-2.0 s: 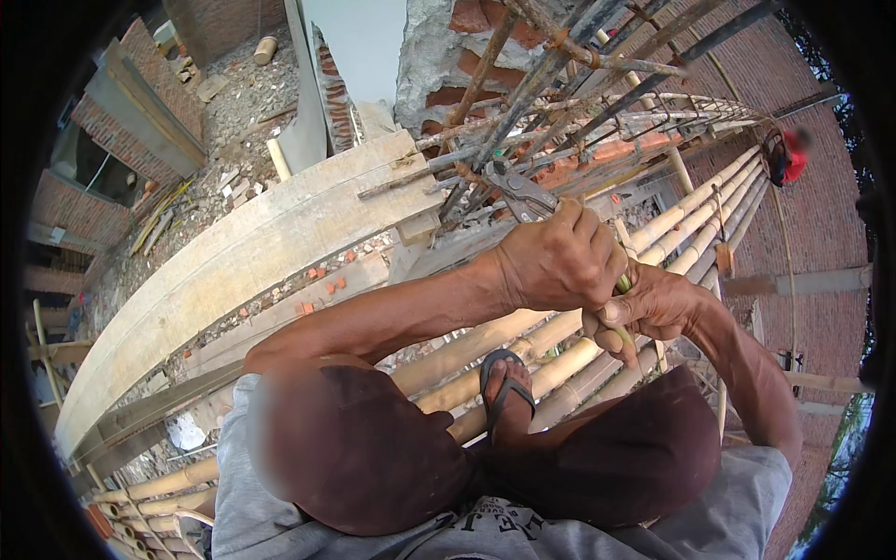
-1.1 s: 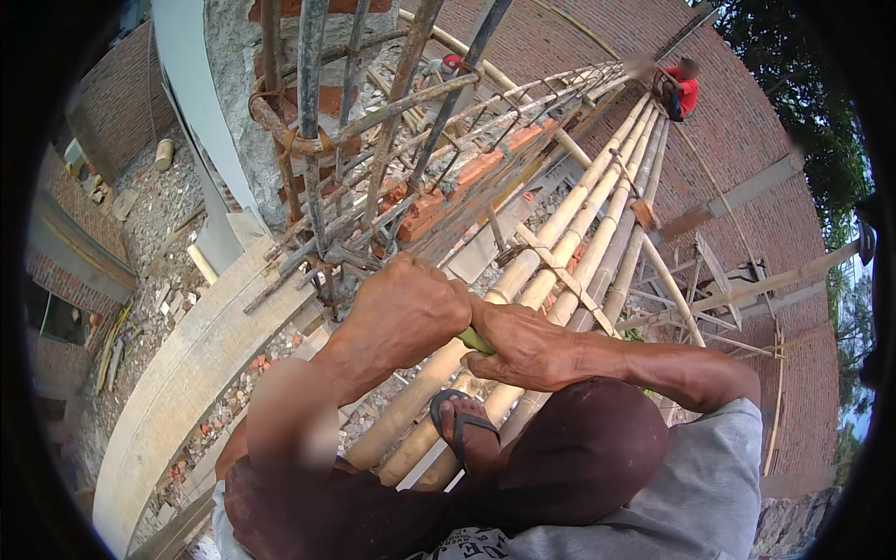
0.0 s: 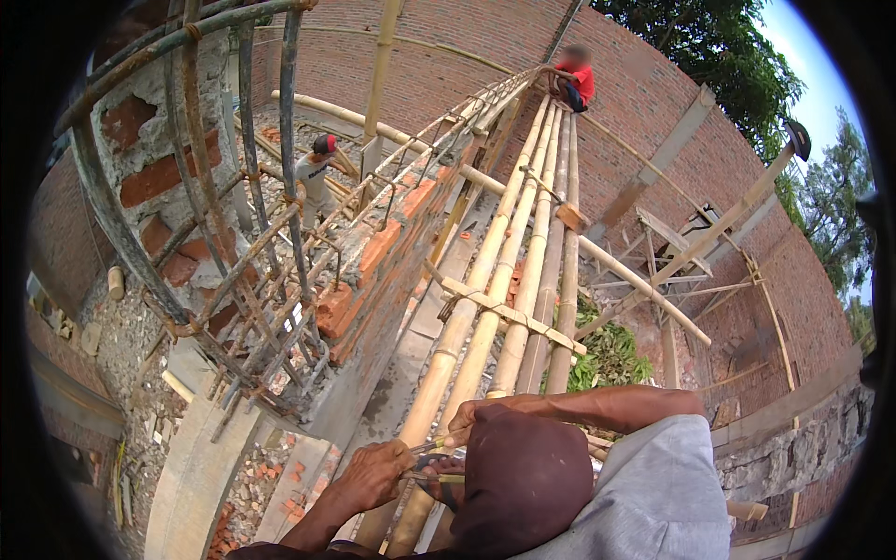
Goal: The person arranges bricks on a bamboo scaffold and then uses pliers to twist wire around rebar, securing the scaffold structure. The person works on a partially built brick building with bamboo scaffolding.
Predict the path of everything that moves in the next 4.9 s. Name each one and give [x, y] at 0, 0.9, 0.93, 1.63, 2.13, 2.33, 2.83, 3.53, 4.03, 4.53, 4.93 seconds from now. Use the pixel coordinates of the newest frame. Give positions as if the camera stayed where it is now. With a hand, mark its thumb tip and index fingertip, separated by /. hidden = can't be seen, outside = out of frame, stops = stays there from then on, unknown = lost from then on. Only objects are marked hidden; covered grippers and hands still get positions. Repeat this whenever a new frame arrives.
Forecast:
steel pincer pliers with yellow-green handles: [431, 461] [419, 434] [419, 434] [448, 426] [485, 377] [480, 384] stops
thin piece of tie wire: hidden [373, 434] [372, 433] [380, 452] [342, 507] [312, 506] [281, 446] hidden hidden hidden hidden
left hand: [398, 477]/[408, 467] [381, 438]/[381, 426] [380, 437]/[377, 424] [337, 438]/[338, 436] [308, 500]/[314, 506] [290, 498]/[294, 504] [259, 443]/[251, 433] [217, 359]/[216, 344] [220, 347]/[215, 329] [212, 349]/[220, 321] [202, 372]/[185, 333]
right hand: [457, 438]/[478, 435] [451, 421]/[480, 418] [451, 422]/[479, 419] [473, 409]/[502, 404] [510, 368]/[526, 382] [503, 380]/[516, 375] [343, 454]/[324, 464] [502, 390]/[500, 378] [520, 422]/[518, 411] [526, 433]/[524, 424] [533, 439]/[530, 424]

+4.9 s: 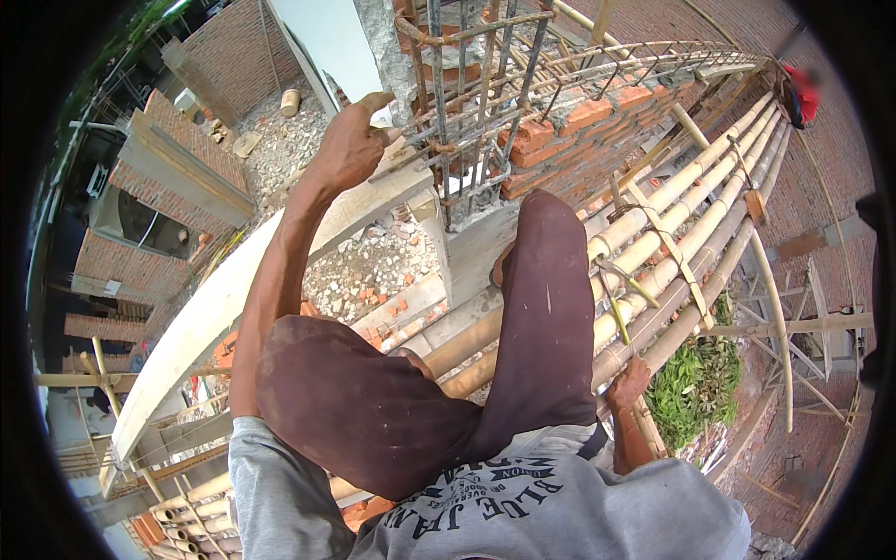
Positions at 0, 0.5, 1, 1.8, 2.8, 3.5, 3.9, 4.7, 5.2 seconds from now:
thin piece of tie wire: hidden hidden hidden hidden hidden hidden [456, 329] [427, 301] [444, 243]
left hand: [394, 124]/[390, 95] [404, 108]/[368, 70] [427, 92]/[398, 71] [439, 84]/[407, 75] outside [327, 336]/[314, 314] [423, 332]/[436, 311] [286, 342]/[284, 318] [415, 336]/[428, 336]
right hand: [625, 373]/[631, 359] [614, 379]/[627, 364] [609, 380]/[618, 374] [611, 379]/[619, 371] [569, 270]/[565, 253] [551, 294]/[540, 274] [489, 336]/[475, 320] [543, 305]/[538, 292] [496, 303]/[484, 302]

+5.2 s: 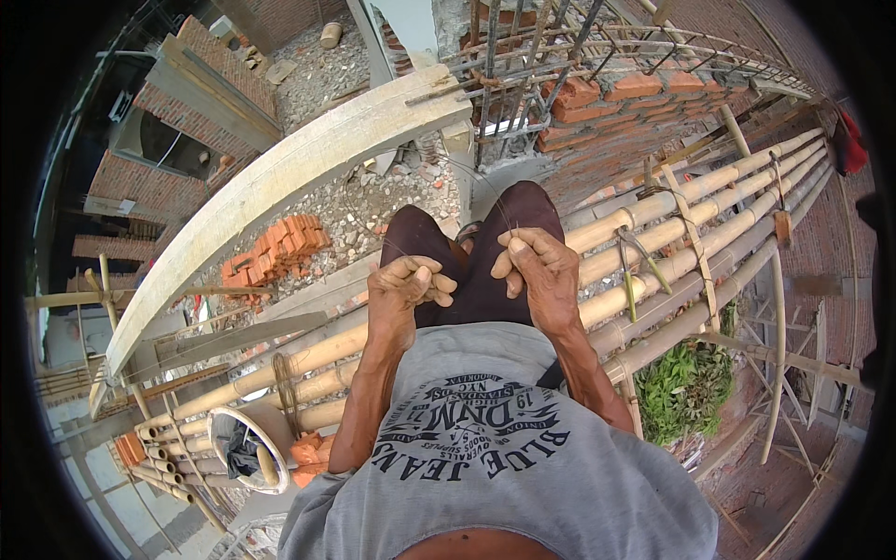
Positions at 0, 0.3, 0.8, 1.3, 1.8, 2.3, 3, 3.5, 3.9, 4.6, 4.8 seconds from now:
thin piece of tie wire: [473, 175] [430, 266] [447, 278] [401, 323] [388, 266] [360, 296] [447, 200] [474, 213] [447, 225] [454, 231] [440, 231]
left hand: [427, 265]/[440, 266] [448, 264]/[457, 259] [439, 261]/[439, 245] [252, 253]/[316, 270] [257, 218]/[310, 255] [305, 249]/[333, 260] [400, 169]/[381, 194] [468, 230]/[437, 212] [399, 160]/[374, 142] [421, 228]/[417, 228] [415, 223]/[414, 222]
right hand: [516, 243]/[503, 240] [470, 268]/[466, 261] [467, 274]/[464, 285] [454, 349]/[465, 375] [411, 279]/[398, 285] [393, 315]/[387, 332] [514, 201]/[487, 202] [509, 217]/[490, 211] [500, 247]/[474, 248] [488, 241]/[475, 236] [477, 241]/[463, 240]

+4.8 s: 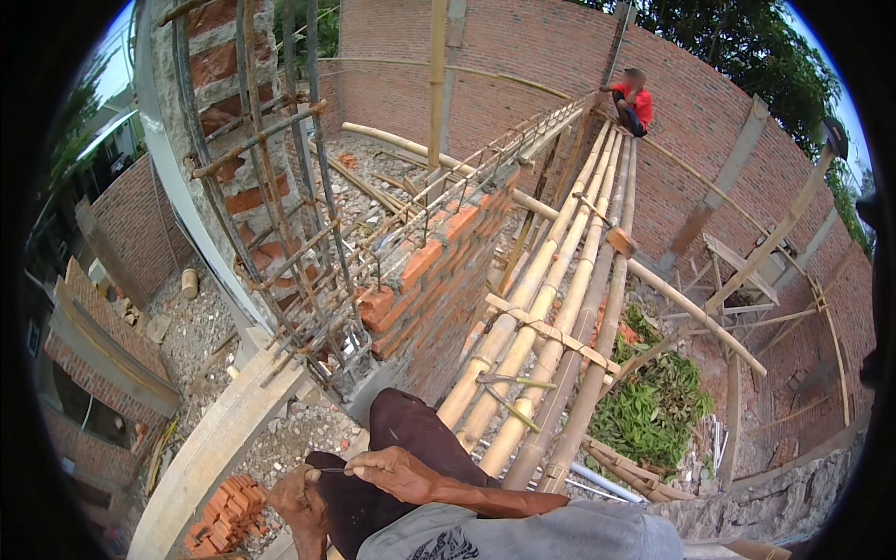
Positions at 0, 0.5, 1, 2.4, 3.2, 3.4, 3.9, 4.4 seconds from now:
thin piece of tie wire: [332, 470] [348, 466] [355, 463] hidden hidden hidden hidden hidden
left hand: [312, 472]/[311, 471] [247, 367]/[241, 361] [287, 300]/[287, 297] [310, 488]/[316, 495] [337, 495]/[342, 502] [341, 492]/[345, 500] [358, 498]/[361, 507] [361, 496]/[366, 504]
right hand: [359, 467]/[352, 469] [377, 465]/[372, 464] [387, 465]/[384, 464] [503, 391]/[498, 384] [486, 415]/[495, 411] stops

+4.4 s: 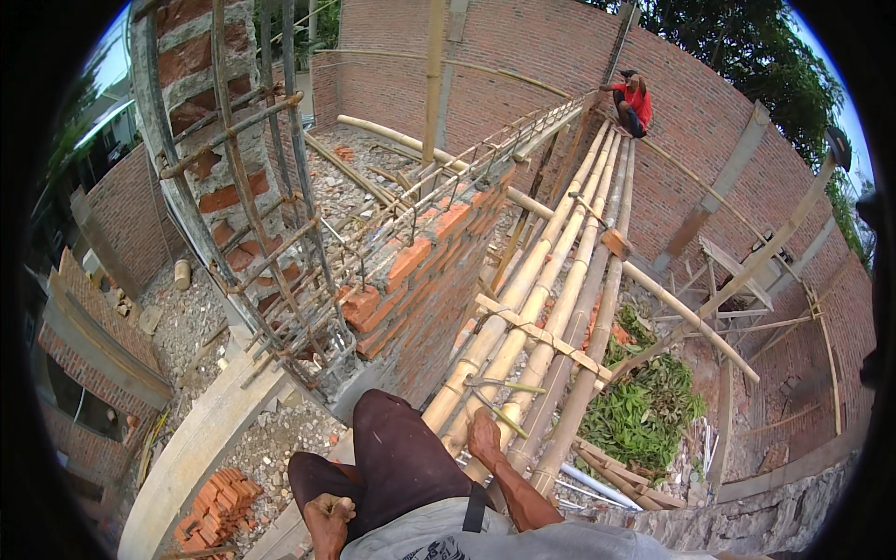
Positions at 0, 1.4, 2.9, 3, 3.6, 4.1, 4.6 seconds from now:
thin piece of tie wire: hidden hidden hidden hidden [339, 496] [338, 471] [331, 401]
left hand: [344, 500]/[349, 507] [361, 500]/[356, 508] [353, 500]/[354, 509] [355, 499]/[356, 507] [294, 477]/[314, 471] [294, 456]/[293, 447] [304, 395]/[301, 385]
right hand: [470, 421]/[477, 417] outside [468, 410]/[466, 406] [463, 409]/[461, 405] [357, 499]/[349, 497] [365, 485]/[354, 485] [375, 418]/[361, 400]

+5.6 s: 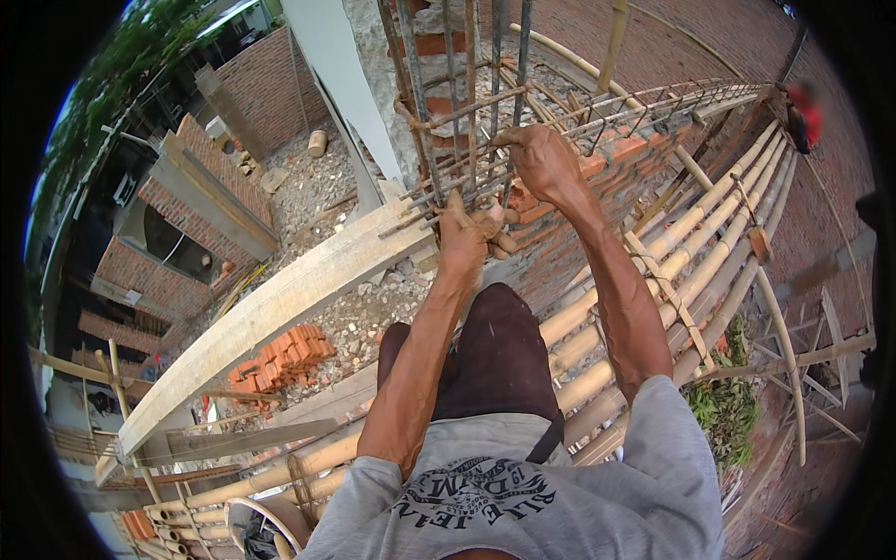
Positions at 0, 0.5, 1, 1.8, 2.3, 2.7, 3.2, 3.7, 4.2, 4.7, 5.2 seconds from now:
steel pincer pliers with yellow-green handles: [617, 333] [617, 333] [617, 333] [617, 333] [617, 333] [617, 333] [617, 333] [617, 333] [614, 337] [614, 330] [554, 266]
thin piece of tie wire: [479, 189] [485, 191] [478, 193] [479, 200] [470, 214] [475, 204] [476, 193] [469, 200] hidden hidden hidden
left hand: [496, 204]/[454, 193] [499, 217]/[483, 198] [475, 200]/[461, 184] [488, 218]/[485, 204] [499, 225]/[509, 227] [477, 229]/[485, 225] [470, 209]/[484, 213] [440, 206]/[440, 191] [465, 196]/[459, 164] [462, 207]/[462, 163] [474, 192]/[463, 164]
right hand: [516, 149]/[503, 139] [500, 184]/[487, 168] [498, 197]/[491, 184] [484, 190]/[490, 180] [476, 193]/[487, 180] [481, 177]/[490, 180] [491, 199]/[488, 182] [480, 179]/[493, 196] [617, 329]/[633, 327] [618, 337]/[624, 321] [558, 277]/[553, 266]

